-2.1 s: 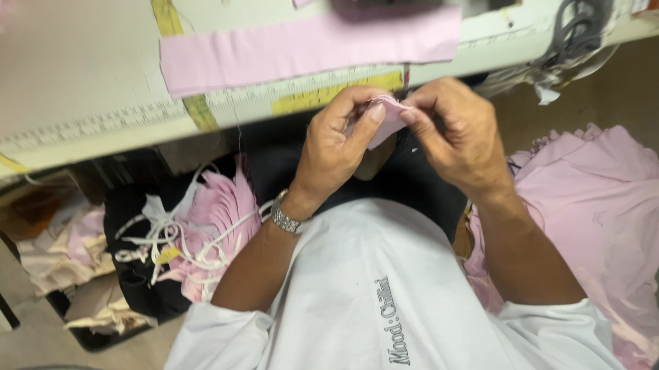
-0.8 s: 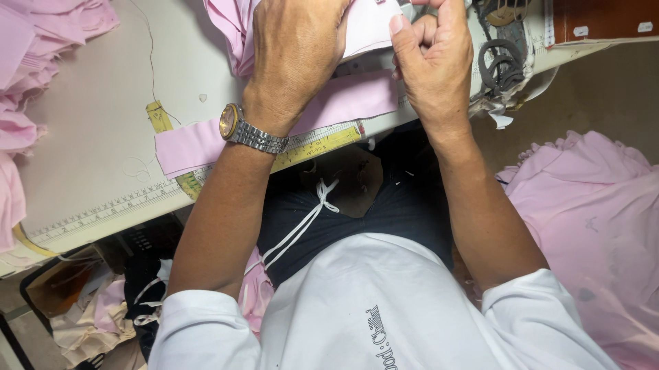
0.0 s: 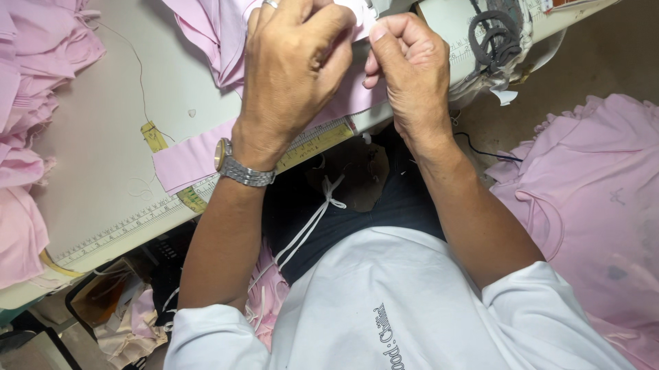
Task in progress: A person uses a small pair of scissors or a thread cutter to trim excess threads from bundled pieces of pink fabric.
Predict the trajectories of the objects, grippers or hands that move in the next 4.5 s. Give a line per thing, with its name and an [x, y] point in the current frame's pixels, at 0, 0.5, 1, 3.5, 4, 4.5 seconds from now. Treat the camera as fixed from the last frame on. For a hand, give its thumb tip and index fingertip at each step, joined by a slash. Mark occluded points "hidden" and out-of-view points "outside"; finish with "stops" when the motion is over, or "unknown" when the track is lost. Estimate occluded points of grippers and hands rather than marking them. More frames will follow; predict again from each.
pink fabric strip: [358, 18] [345, 10] hidden hidden hidden hidden
pink fabric strip: [201, 156] [201, 156] [201, 156] [469, 179] [441, 169] [360, 194]
left hand: [349, 39]/[344, 38] [350, 44]/[344, 43] [234, 23]/[233, 60] [391, 178]/[405, 144] [371, 214]/[340, 149] [230, 229]/[233, 216]
right hand: [372, 32]/[367, 44] [379, 45]/[358, 23] [408, 77]/[403, 52] [425, 189]/[459, 188] unknown

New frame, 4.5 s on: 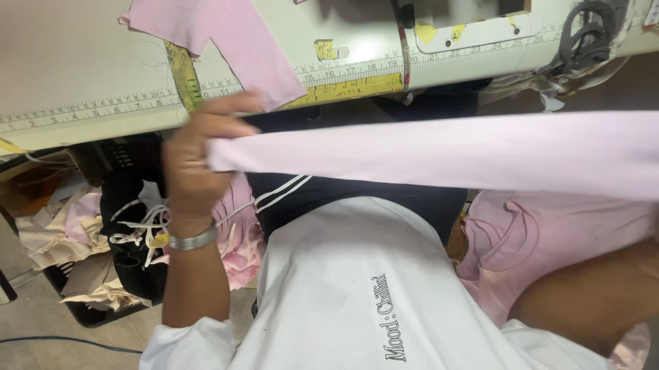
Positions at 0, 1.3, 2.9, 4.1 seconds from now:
pink fabric strip: [443, 151] [388, 135] hidden hidden
pink fabric strip: [242, 43] [242, 43] hidden [304, 38]
left hand: [245, 148]/[254, 134] [404, 117]/[394, 113] unknown

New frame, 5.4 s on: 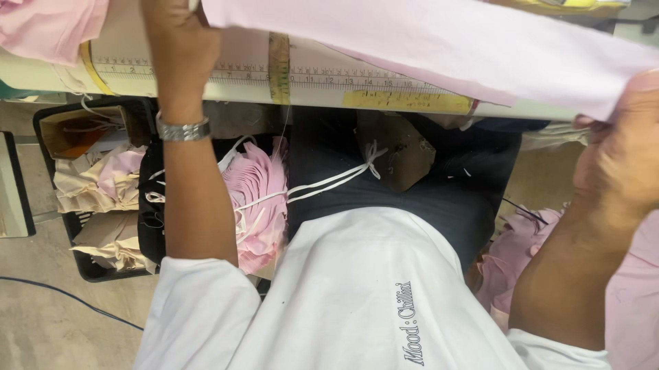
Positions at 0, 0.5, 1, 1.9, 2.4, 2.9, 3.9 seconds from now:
pink fabric strip: [422, 36] [484, 144] [477, 140] outside hidden hidden hidden
pink fabric strip: [412, 78] [412, 78] [412, 78] [412, 78] [412, 78] [472, 100] [492, 142]
left hand: [213, 12]/outside [510, 127]/[508, 125] [506, 125]/[491, 120] outside outside [377, 74]/[420, 49] [499, 130]/[489, 135]
right hand: [641, 80]/[654, 72] [492, 125]/[491, 123] [503, 136]/[486, 125] [619, 4]/outside [607, 46]/[610, 33] [561, 155]/[581, 151] [491, 136]/[486, 129]

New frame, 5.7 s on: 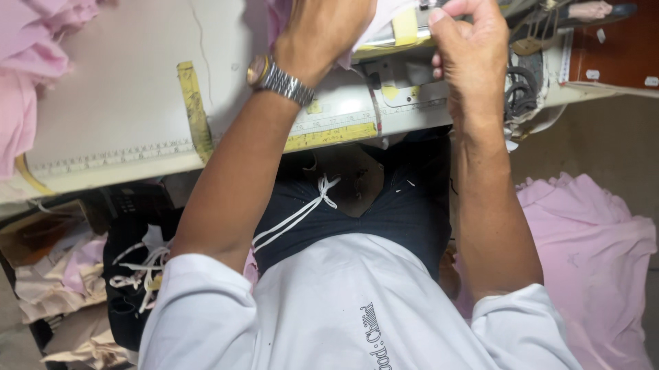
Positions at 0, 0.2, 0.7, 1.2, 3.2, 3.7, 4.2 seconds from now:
pink fabric strip: [379, 21] [336, 23] hidden hidden hidden hidden hidden
stack of pink fabric strips: hidden hidden hidden hidden [87, 16] [291, 115] [288, 117]
left hand: outside/[354, 22] [312, 1]/[312, 30] [244, 264]/[251, 259] [141, 284]/[147, 299] unknown
right hand: [436, 20]/[445, 21] [437, 57]/[445, 54] [374, 178]/[379, 179] [288, 220]/[290, 218] [215, 100]/[177, 31] [399, 111]/[410, 97] [414, 116]/[429, 86]

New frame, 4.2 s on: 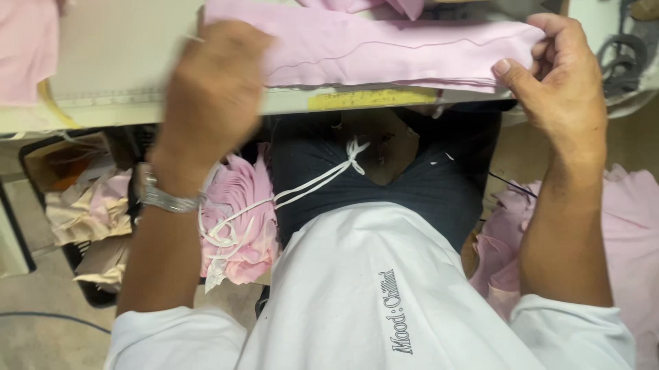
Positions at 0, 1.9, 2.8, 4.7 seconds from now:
stack of pink fabric strips: [371, 51] [405, 42] stops
pink fabric strip: hidden hidden [346, 59] [518, 8]
left hand: [250, 69]/[274, 47] [502, 71]/[508, 67] [149, 31]/[141, 7] outside
right hand: [502, 71]/[531, 32] [632, 255]/[615, 248] [551, 74]/[558, 73] outside

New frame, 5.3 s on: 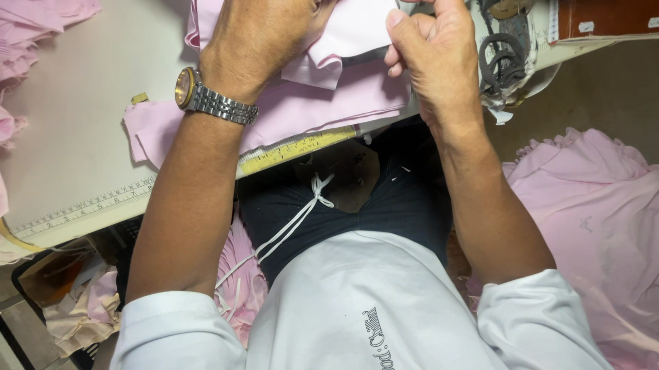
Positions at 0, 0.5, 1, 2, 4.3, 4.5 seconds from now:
pink fabric strip: [350, 33] [273, 11] hidden hidden hidden hidden
right hand: [395, 16]/outside [412, 60]/[416, 44] [446, 112]/[439, 113] [361, 133]/[356, 135] [443, 93]/[444, 91] [430, 95]/[428, 95]

